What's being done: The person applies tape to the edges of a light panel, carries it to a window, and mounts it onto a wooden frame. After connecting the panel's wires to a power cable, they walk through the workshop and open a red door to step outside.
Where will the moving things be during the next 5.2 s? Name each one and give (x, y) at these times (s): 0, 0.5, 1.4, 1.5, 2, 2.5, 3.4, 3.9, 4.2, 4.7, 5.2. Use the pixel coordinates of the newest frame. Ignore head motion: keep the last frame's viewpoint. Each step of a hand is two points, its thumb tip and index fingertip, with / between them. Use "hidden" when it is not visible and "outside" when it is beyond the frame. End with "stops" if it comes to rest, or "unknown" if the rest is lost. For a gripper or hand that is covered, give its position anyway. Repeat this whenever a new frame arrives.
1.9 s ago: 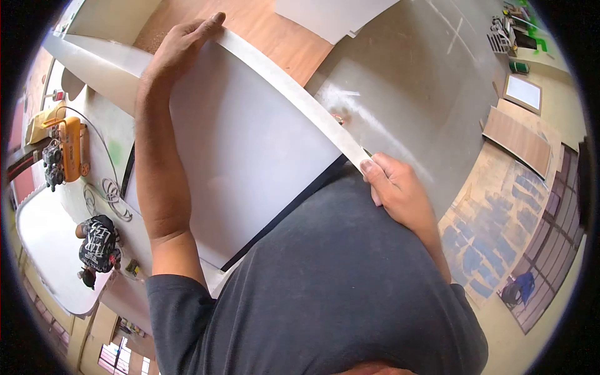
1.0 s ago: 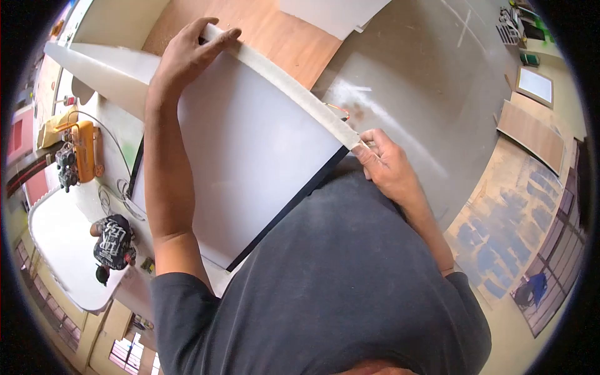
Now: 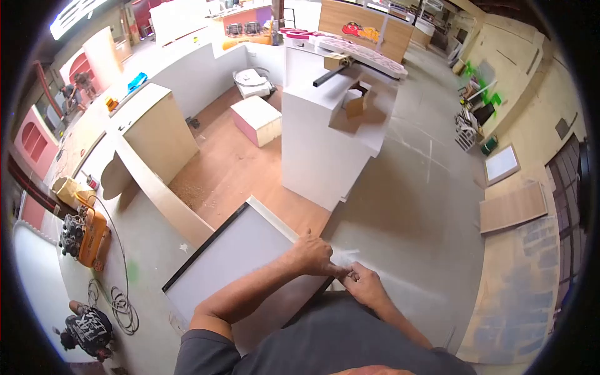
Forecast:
white light panel with black frame: (246, 267) (243, 268) (237, 271) (236, 272) (233, 278) (254, 265) (245, 277) (238, 283) (245, 281) (252, 278) (245, 283)
roll of masking tape: (352, 275) (350, 279) (361, 283) (372, 276) (378, 235) (377, 135) stops
left hand: (347, 273)/(315, 262) (342, 273)/(317, 262) (340, 275)/(322, 264) (339, 275)/(323, 264) (334, 277)/(325, 271) (340, 268)/(329, 250) (340, 264)/(329, 253) (336, 250)/(324, 239) (223, 231)/(207, 234) (227, 231)/(209, 237) (228, 233)/(211, 236)
right hand: (344, 277)/(344, 270) (344, 278)/(341, 276) (361, 290)/(364, 288) (368, 281)/(370, 279) (377, 238)/(380, 226) (372, 138)/(372, 131) (300, 229)/(291, 246) (289, 229)/(285, 236) (290, 224)/(282, 233) (273, 214)/(264, 200) (231, 180)/(224, 185)

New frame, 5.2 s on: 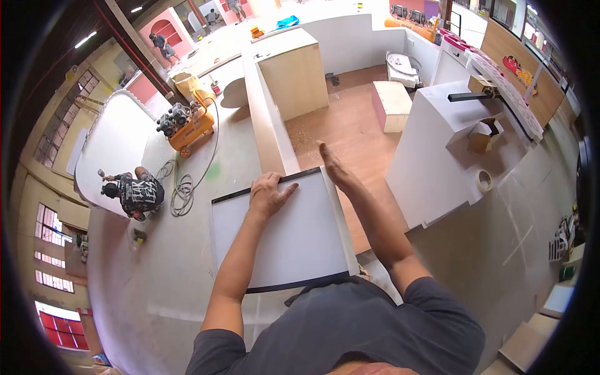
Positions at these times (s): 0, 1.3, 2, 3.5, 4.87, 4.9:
left hand: (295, 186)/(281, 180) (294, 185)/(281, 181) (292, 184)/(278, 180) (297, 184)/(279, 178) (211, 233)/(224, 227) (210, 232)/(223, 227)
right hand: (324, 144)/(320, 145) (320, 164)/(318, 168) (334, 173)/(325, 170) (352, 277)/(362, 261) (349, 212)/(348, 204) (349, 214)/(352, 200)

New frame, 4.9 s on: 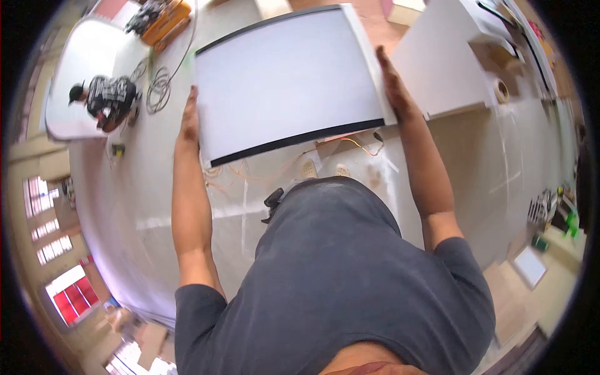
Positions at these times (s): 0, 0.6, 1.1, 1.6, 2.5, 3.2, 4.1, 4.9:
white light panel with black frame: (289, 81) (278, 91) (95, 164) (73, 267) (69, 298) (78, 312) (94, 328) (122, 360)
left hand: (194, 85)/(209, 82) (166, 106)/(183, 96) (144, 323)/(131, 287) (203, 331)/(203, 318) (222, 311)/(228, 307) (172, 321)/(173, 319) (128, 333)/(130, 330) (120, 355)/(121, 355)
right hand: (380, 56)/(375, 51) (386, 49)/(380, 47) (157, 164)/(130, 128) (94, 267)/(79, 252) (77, 283)/(71, 278) (81, 303)/(78, 301) (92, 320)/(93, 318) (116, 352)/(118, 353)

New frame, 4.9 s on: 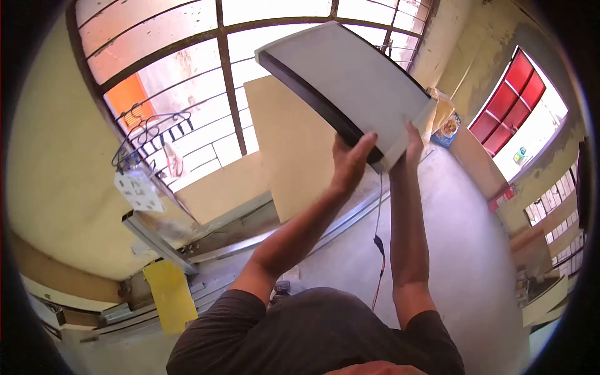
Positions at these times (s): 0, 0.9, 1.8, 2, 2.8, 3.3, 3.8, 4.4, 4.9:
white light panel with black frame: (354, 86) (304, 24) (309, 42) (308, 48) (320, 58) (297, 54) (289, 59) (296, 57) (307, 52)
left hand: (372, 135)/(364, 126) (306, 31)/(303, 33) (295, 48)/(292, 50) (299, 71)/(297, 71) (300, 77)/(299, 79) (279, 57)/(270, 67) (272, 63)/(260, 80) (275, 61)/(266, 80) (269, 51)/(269, 62)
right hand: (411, 121)/(397, 110) (322, 57)/(318, 51) (319, 236)/(330, 242) (321, 240)/(331, 245) (368, 217)/(372, 221) (402, 214)/(403, 216) (395, 192)/(397, 197) (387, 181)/(388, 186) (350, 62)/(344, 67)

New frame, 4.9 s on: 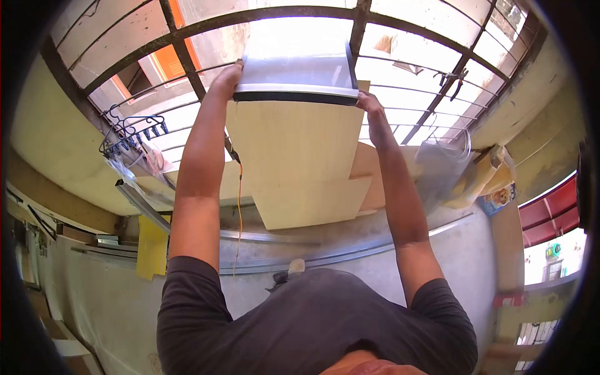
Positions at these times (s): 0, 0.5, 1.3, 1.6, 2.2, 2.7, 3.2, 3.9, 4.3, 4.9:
left hand: (242, 58)/(249, 70) (252, 56)/(258, 65) (255, 78)/(256, 88) (245, 64)/(247, 73) (239, 57)/(244, 65) (247, 57)/(251, 66) (254, 71)/(256, 80) (255, 60)/(255, 69) (255, 66)/(250, 69) (250, 69)/(254, 73)
right hand: (360, 94)/(355, 97) (363, 70)/(357, 68) (354, 77)/(349, 77) (360, 58)/(351, 59) (359, 52)/(354, 58) (366, 67)/(364, 58) (363, 88)/(359, 71) (358, 73)/(350, 63) (355, 64)/(353, 66) (344, 89)/(353, 83)

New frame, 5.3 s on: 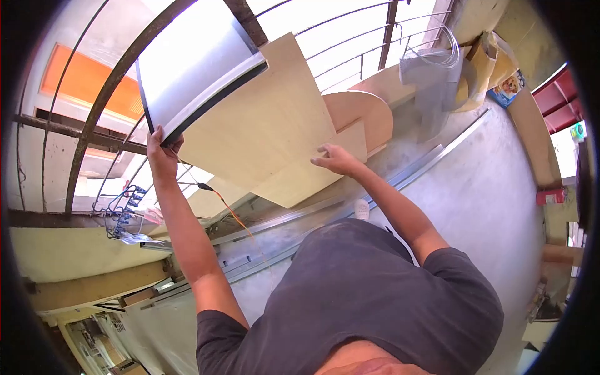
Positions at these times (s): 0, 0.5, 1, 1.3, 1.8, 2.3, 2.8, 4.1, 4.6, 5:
white light panel with black frame: (195, 67) (195, 63) (193, 62) (193, 64) (188, 65) (166, 55) (139, 56) (199, 74) (202, 75) (191, 68)
left hand: (158, 127)/(163, 125) (153, 125)/(162, 125) (148, 125)/(160, 123) (144, 125)/(158, 122) (143, 117)/(152, 119) (113, 92)/(126, 101) (85, 107)/(107, 112) (180, 140)/(198, 138) (189, 142)/(207, 143) (170, 132)/(192, 136)
right hand: (311, 159)/(319, 147) (297, 139)/(305, 130) (288, 131)/(296, 122) (288, 120)/(294, 117) (257, 66)/(252, 22) (217, 21)/outside (195, 7)/outside (272, 107)/(272, 95) (279, 103)/(280, 95) (267, 85)/(269, 83)

